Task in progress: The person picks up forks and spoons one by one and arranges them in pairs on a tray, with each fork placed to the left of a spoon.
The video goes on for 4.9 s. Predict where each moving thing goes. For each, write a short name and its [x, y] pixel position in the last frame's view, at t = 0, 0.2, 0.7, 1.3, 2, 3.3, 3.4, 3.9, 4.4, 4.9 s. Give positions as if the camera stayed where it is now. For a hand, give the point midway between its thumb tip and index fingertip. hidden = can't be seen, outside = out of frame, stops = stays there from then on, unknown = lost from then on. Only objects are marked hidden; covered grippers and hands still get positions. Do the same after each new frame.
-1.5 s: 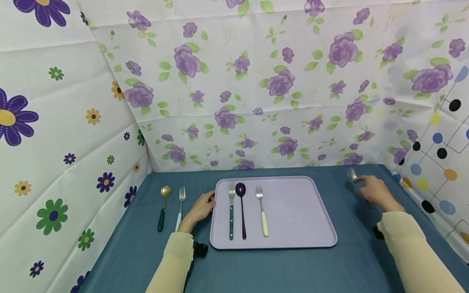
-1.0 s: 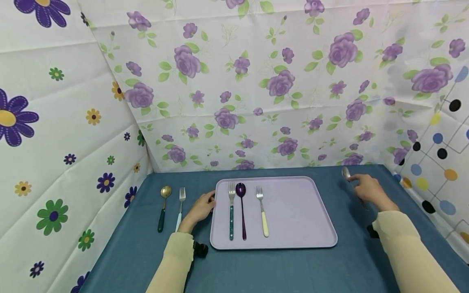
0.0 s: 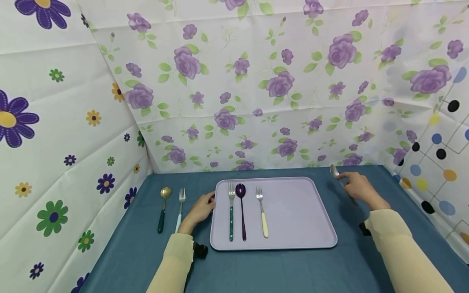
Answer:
silver spoon with ornate handle: [344, 186] [341, 187] [336, 186] [325, 187] [312, 192] [294, 195] [293, 195] [289, 197] [283, 200] [280, 204]
right hand: [336, 181] [333, 181] [326, 181] [316, 182] [304, 187] [288, 189] [287, 189] [283, 193] [277, 196] [274, 198]

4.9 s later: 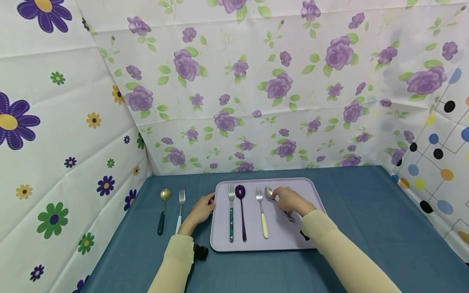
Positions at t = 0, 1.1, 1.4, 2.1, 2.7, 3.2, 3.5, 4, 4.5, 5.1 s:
silver spoon with ornate handle: [279, 204] [274, 209] [274, 210] [273, 213] stops
right hand: [274, 199] [269, 207] [269, 206] [269, 206] [269, 202] [268, 197] [272, 194] [283, 189] [296, 188] [307, 189]

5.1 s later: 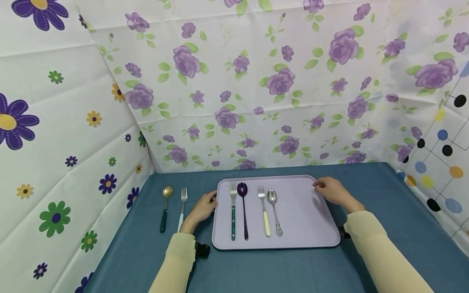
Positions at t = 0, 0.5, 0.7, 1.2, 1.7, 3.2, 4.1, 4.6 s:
left hand: [215, 194] [215, 195] [215, 194] [215, 194] [215, 194] [213, 194] [201, 192] [190, 196]
right hand: [310, 187] [313, 188] [314, 188] [316, 193] stops

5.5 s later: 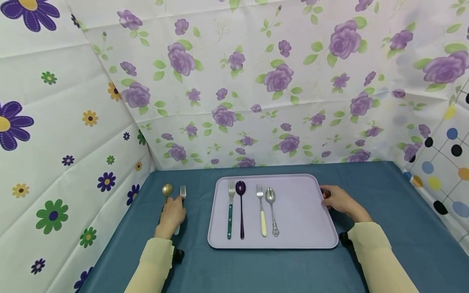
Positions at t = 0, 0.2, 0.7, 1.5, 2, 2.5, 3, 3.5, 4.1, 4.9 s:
fork with light blue handle: [180, 210] [180, 210] [180, 210] [187, 207] [195, 203] [201, 200] [211, 197] [215, 196] [223, 195] [238, 194]
left hand: [181, 201] [182, 201] [182, 203] [190, 198] [197, 194] [203, 191] [211, 188] [216, 187] [224, 186] [238, 184]

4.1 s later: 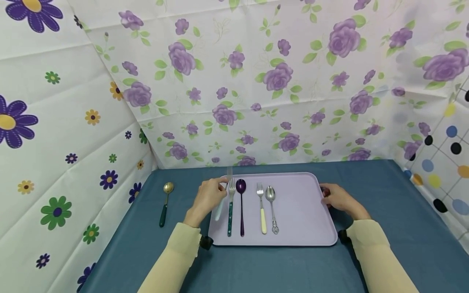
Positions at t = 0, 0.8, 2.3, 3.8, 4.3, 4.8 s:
fork with light blue handle: [224, 193] [238, 192] [270, 193] [285, 201] [289, 203] [292, 206]
left hand: [225, 184] [238, 183] [269, 184] [280, 197] [283, 199] [287, 201]

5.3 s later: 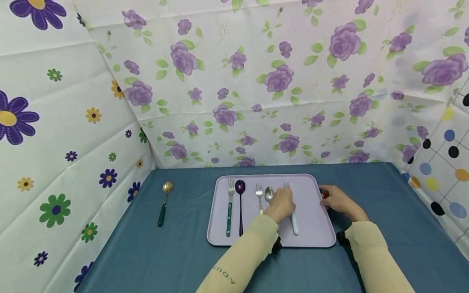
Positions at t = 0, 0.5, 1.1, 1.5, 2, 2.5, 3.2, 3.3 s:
left hand: [286, 203] [287, 203] [285, 194] [285, 188] [272, 181] [256, 176] [239, 178] [236, 178]

